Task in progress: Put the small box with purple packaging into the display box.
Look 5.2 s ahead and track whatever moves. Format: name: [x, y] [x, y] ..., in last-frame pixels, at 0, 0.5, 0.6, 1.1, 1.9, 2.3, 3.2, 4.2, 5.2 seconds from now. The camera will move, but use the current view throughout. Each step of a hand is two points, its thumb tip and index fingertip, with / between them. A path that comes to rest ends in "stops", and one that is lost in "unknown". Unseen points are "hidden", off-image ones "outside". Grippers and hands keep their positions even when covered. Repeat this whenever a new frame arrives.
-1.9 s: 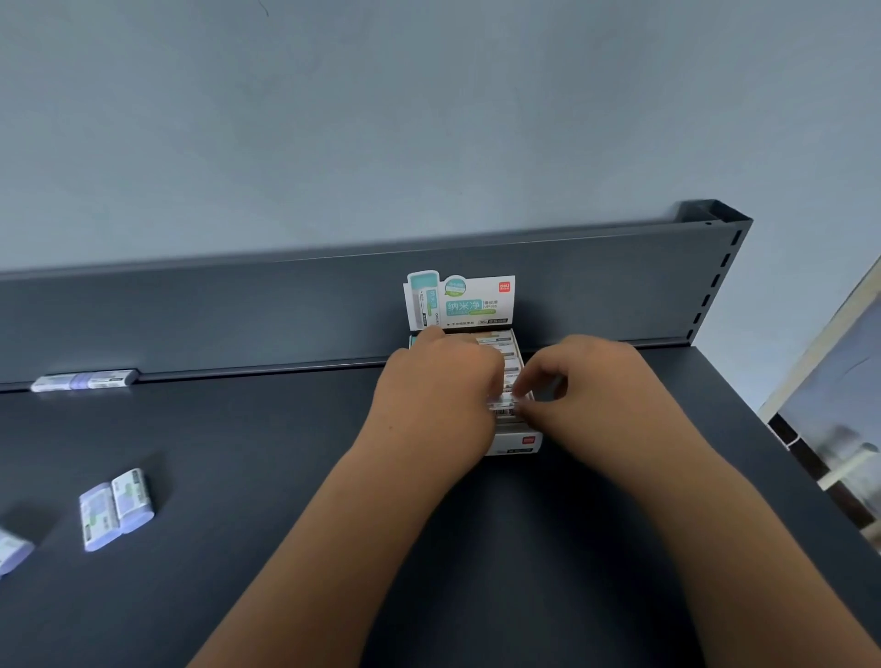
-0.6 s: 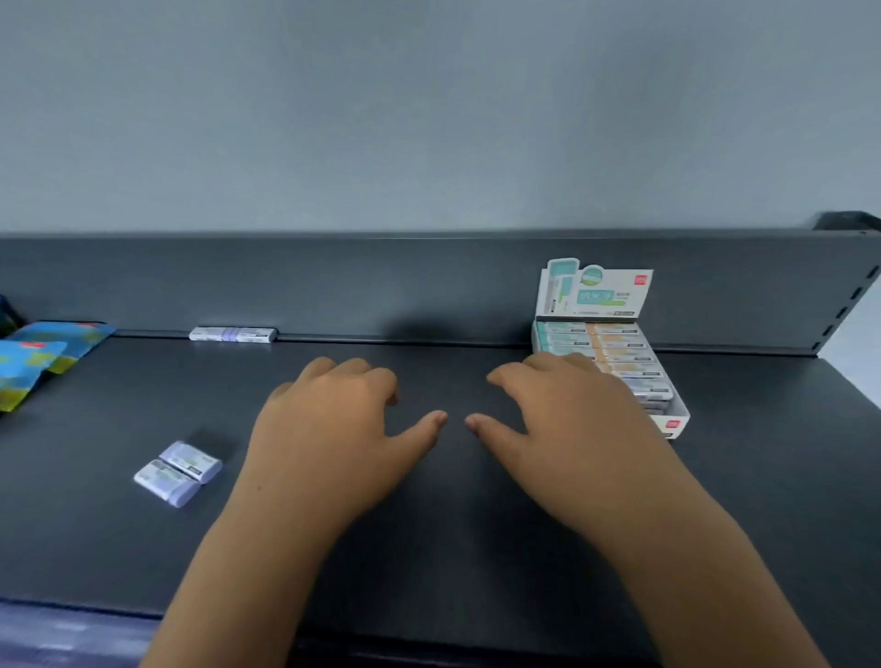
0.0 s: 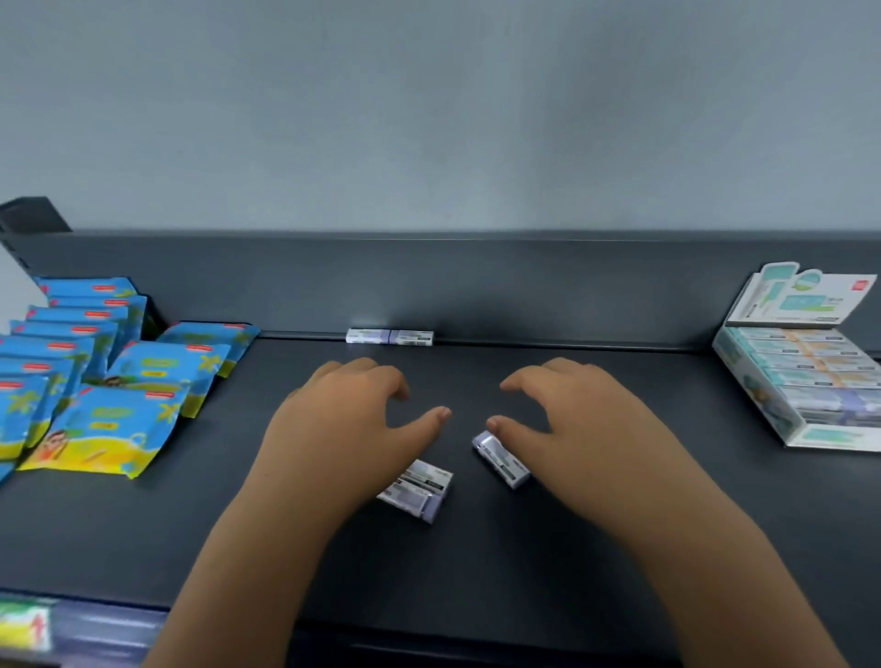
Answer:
small purple eraser box: [368, 336] [378, 337] [380, 337] [377, 351] [524, 362] [585, 349] [786, 345] [797, 357] [823, 397]
small purple eraser box: [412, 337] [412, 337] [412, 336] [414, 345] [606, 363] [687, 362] [858, 408] [830, 403] [875, 415]
left hand: [445, 406]/[409, 396] [397, 358]/[383, 350] [378, 359]/[379, 341] [354, 339]/[358, 341] [528, 341]/[521, 347] [585, 333]/[607, 333] [828, 348]/[832, 334] [827, 359]/[831, 342] [860, 403]/[855, 387]
right hand: [488, 407]/[497, 370] [421, 364]/[428, 344] [411, 357]/[416, 341] [401, 348]/[413, 353] [625, 373]/[624, 375] [714, 374]/[709, 370] outside/[869, 385] outside/[878, 410] outside

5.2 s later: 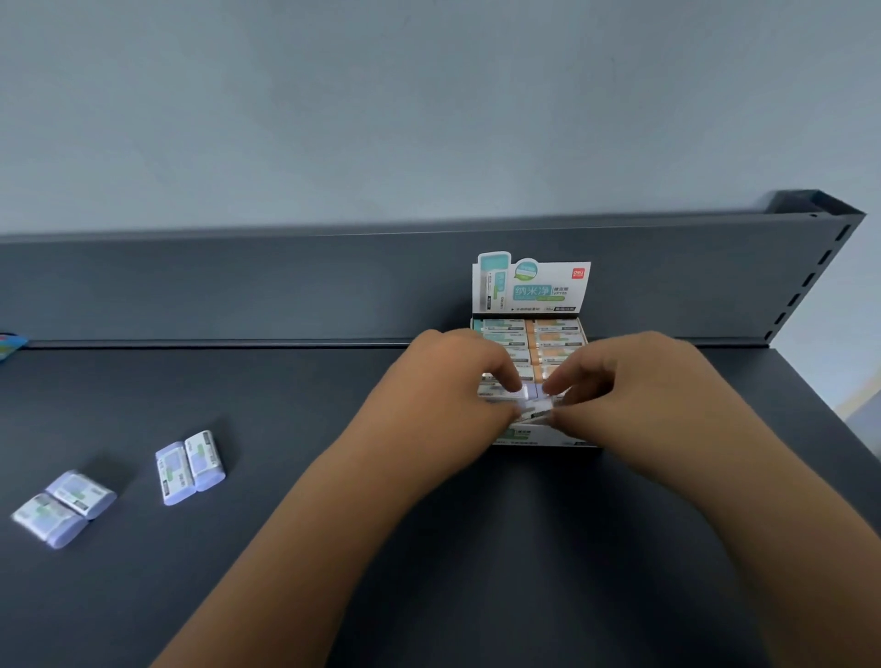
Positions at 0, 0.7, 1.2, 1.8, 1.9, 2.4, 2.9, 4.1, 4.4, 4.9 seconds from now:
small purple eraser box: [534, 410] [512, 418] hidden hidden hidden hidden hidden hidden hidden hidden
small purple eraser box: [48, 521] [48, 521] [48, 521] [48, 521] [48, 521] [48, 521] [53, 513] [262, 431] [334, 422] [433, 401]
small purple eraser box: [175, 472] [175, 472] [175, 472] [175, 472] [175, 472] [175, 472] [159, 456] [308, 441] [401, 425] [546, 401]
left hand: [516, 399]/[520, 382] [488, 380]/[486, 379] [476, 412]/[428, 390] [285, 482]/[277, 460] [212, 484]/[223, 462] outside/[29, 469] [29, 525]/[20, 503] [264, 420]/[247, 386] [332, 405]/[323, 389] [427, 394]/[439, 376]
right hand: [551, 412]/[541, 393] [538, 391]/[531, 399] [482, 403]/[487, 345] [300, 477]/[335, 436] [238, 475]/[277, 435] [47, 477]/[84, 454] [144, 444]/[155, 463] [304, 444]/[286, 440] [406, 433]/[383, 431] [536, 399]/[517, 390]

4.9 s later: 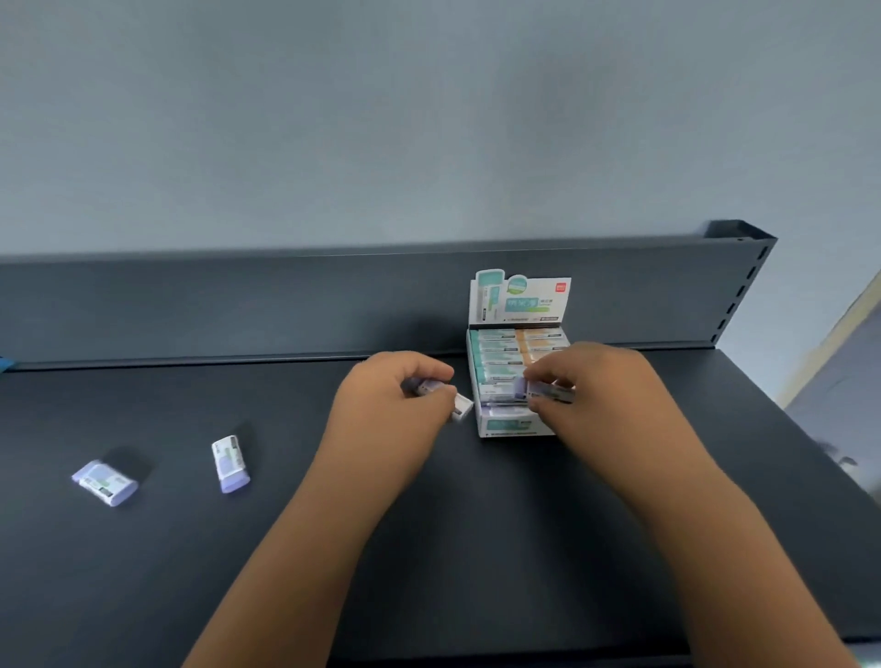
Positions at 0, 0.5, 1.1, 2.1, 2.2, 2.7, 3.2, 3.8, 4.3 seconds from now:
small purple eraser box: [446, 398] [464, 368] [513, 361] [559, 406] [559, 408] [557, 408] hidden hidden hidden
small purple eraser box: [545, 391] [513, 401] [532, 403] [517, 406] stops
left hand: [444, 389]/[455, 373] [468, 382]/[483, 350] [539, 370]/[536, 349] [513, 403]/[524, 397] [515, 402]/[526, 397] [514, 403]/[520, 398] [544, 393]/[480, 387] [370, 441]/[326, 424] [55, 484]/[44, 466]
right hand: [534, 392]/[518, 385] [512, 401]/[498, 398] [548, 360]/[534, 341] [592, 388]/[587, 406] [594, 391]/[589, 408] [568, 408]/[581, 421] [540, 386]/[546, 363] [399, 425]/[409, 381] [116, 483]/[152, 440]

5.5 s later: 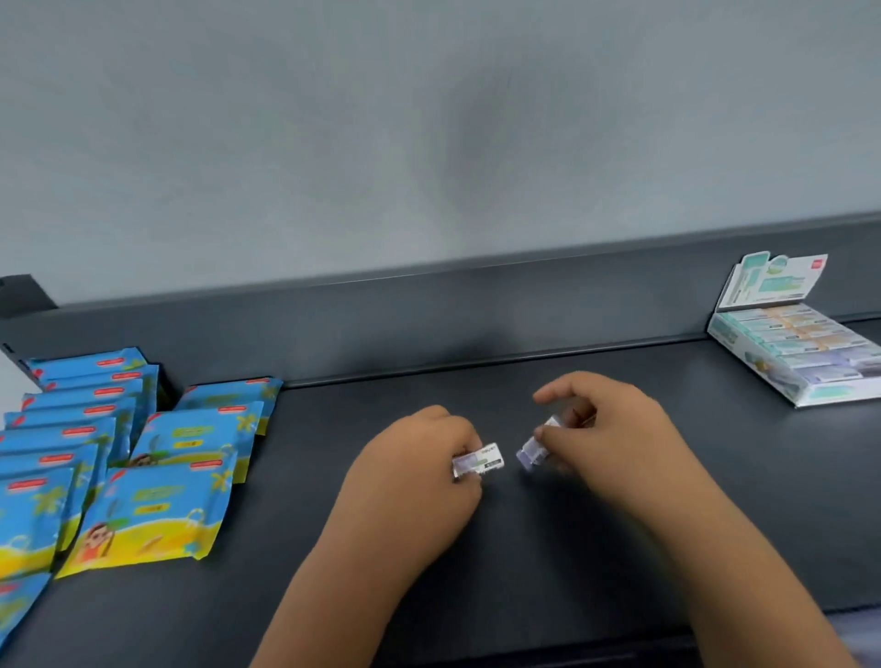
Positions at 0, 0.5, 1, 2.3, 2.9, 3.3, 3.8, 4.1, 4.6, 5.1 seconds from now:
small purple eraser box: [476, 461] [668, 442] [780, 428] [864, 384] [866, 374] outside outside outside outside outside
small purple eraser box: [540, 443] [715, 406] [818, 396] [875, 365] [863, 374] hidden hidden hidden hidden hidden
left hand: [468, 462]/[476, 458] [678, 443]/[685, 436] [786, 434]/[808, 418] [877, 390]/outside [878, 378]/outside outside [857, 349]/[827, 329] [837, 359]/[800, 343] [797, 360]/[770, 343] [806, 341]/[804, 336]
right hand: [545, 432]/[539, 410] [736, 410]/[741, 397] [868, 407]/[875, 384] outside outside outside outside outside outside [869, 337]/[855, 358]

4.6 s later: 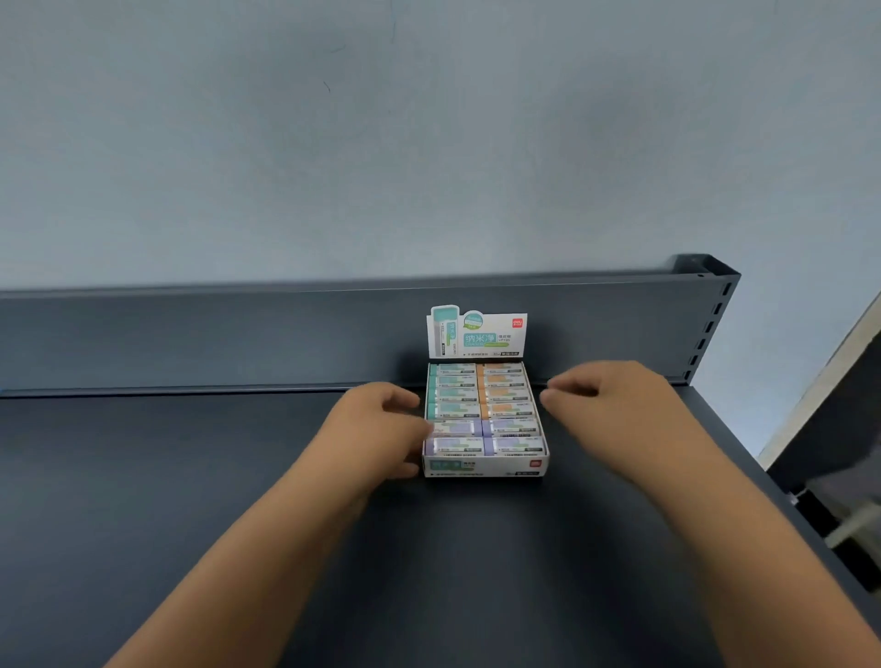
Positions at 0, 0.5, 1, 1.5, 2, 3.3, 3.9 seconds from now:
left hand: [428, 426]/[422, 404] [442, 406]/[453, 401] [480, 460]/[477, 397] [468, 444]/[456, 388] [469, 435]/[473, 438] [464, 405]/[465, 374] [419, 404]/[443, 409]
right hand: [547, 394]/[551, 409] [521, 409]/[514, 429] [498, 470]/[494, 404] [503, 446]/[493, 404] [502, 441]/[485, 390] [512, 398]/[507, 385] [544, 406]/[526, 416]

